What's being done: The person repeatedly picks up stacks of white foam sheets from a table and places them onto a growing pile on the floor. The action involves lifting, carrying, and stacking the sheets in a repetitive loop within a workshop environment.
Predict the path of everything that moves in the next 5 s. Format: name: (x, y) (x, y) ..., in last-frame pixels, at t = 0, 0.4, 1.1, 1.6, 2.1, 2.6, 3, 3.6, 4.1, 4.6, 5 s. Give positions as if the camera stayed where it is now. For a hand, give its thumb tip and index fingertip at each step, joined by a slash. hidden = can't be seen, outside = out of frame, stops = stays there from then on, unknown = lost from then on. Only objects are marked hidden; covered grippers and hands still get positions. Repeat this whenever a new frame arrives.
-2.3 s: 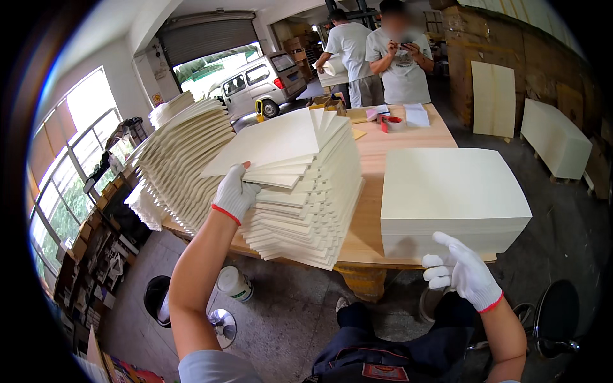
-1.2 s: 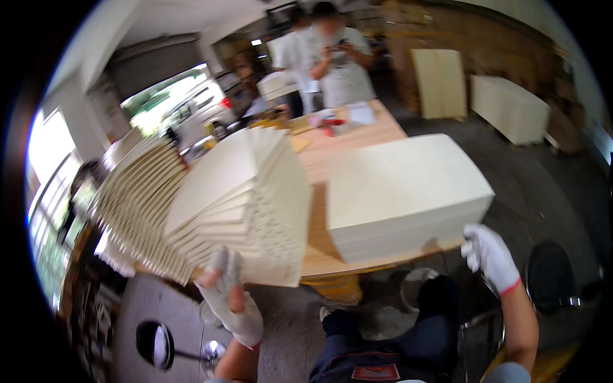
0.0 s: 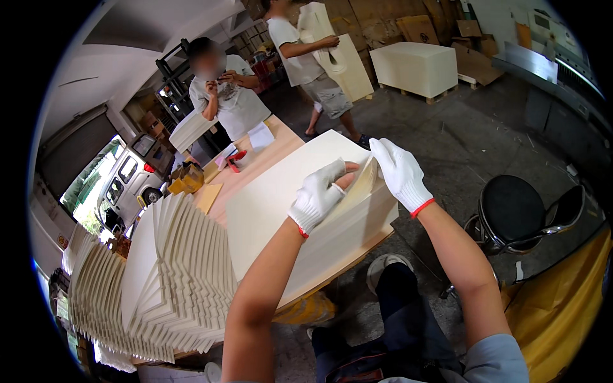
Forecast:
right hand: (374, 142)/(378, 157) (378, 144)/(380, 155) (376, 146)/(380, 161) (376, 147)/(380, 159) (376, 147)/(380, 158) (378, 147)/(384, 158) (381, 175)/(401, 174) (377, 148)/(382, 166) (377, 148)/(381, 163) stops

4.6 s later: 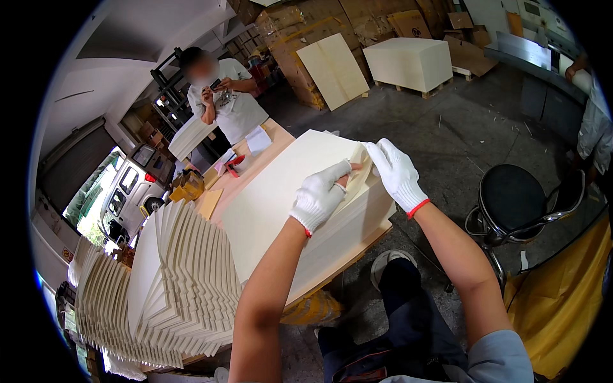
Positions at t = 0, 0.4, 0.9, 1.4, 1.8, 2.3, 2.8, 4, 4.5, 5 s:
right hand: (370, 145)/(376, 159) (372, 145)/(375, 157) (376, 168)/(387, 161) (371, 148)/(377, 165) (379, 147)/(389, 158) (370, 167)/(385, 163) (372, 148)/(377, 164) (372, 148)/(377, 162) (373, 148)/(378, 163) (379, 170)/(392, 172)

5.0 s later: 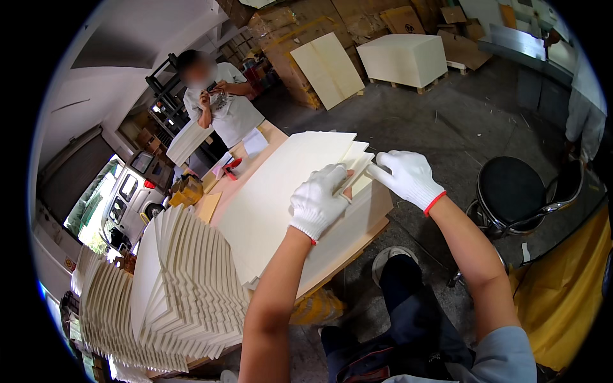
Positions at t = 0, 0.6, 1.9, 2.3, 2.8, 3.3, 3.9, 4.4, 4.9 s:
fanned bundle of white sheets: (284, 198) (284, 196) (283, 196) (283, 197) (279, 199) (284, 197) (333, 260) (213, 242) (135, 259)
left hand: (346, 189)/(349, 170) (349, 184)/(347, 169) (353, 184)/(352, 169) (354, 184)/(352, 168) (349, 188)/(353, 166) (316, 268)/(318, 257) (287, 298)/(308, 284) (178, 314)/(184, 302) (131, 291)/(126, 285)
right hand: (373, 167)/(387, 168) (364, 147)/(369, 161) (364, 148)/(369, 160) (365, 146)/(371, 164) (365, 144)/(362, 165) (329, 189)/(330, 194) (433, 222)/(425, 232) (367, 206)/(330, 209) (356, 245)/(332, 248)

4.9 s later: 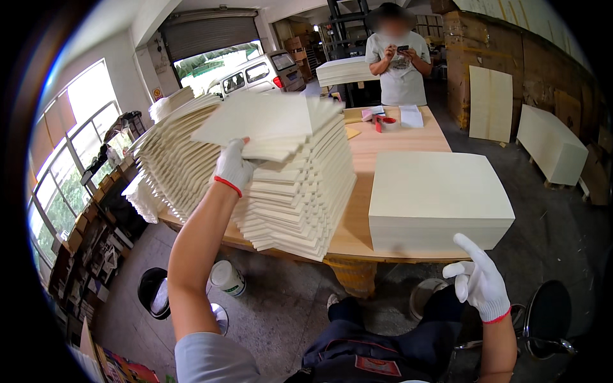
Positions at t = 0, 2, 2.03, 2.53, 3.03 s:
fanned bundle of white sheets: (263, 123) (308, 132) stops
left hand: (245, 142)/(242, 134) (492, 210)/(496, 197) (492, 211)/(496, 197) (489, 211)/(496, 199) (490, 207)/(500, 192)
right hand: (480, 250)/(458, 240) (518, 192)/(512, 205) stops

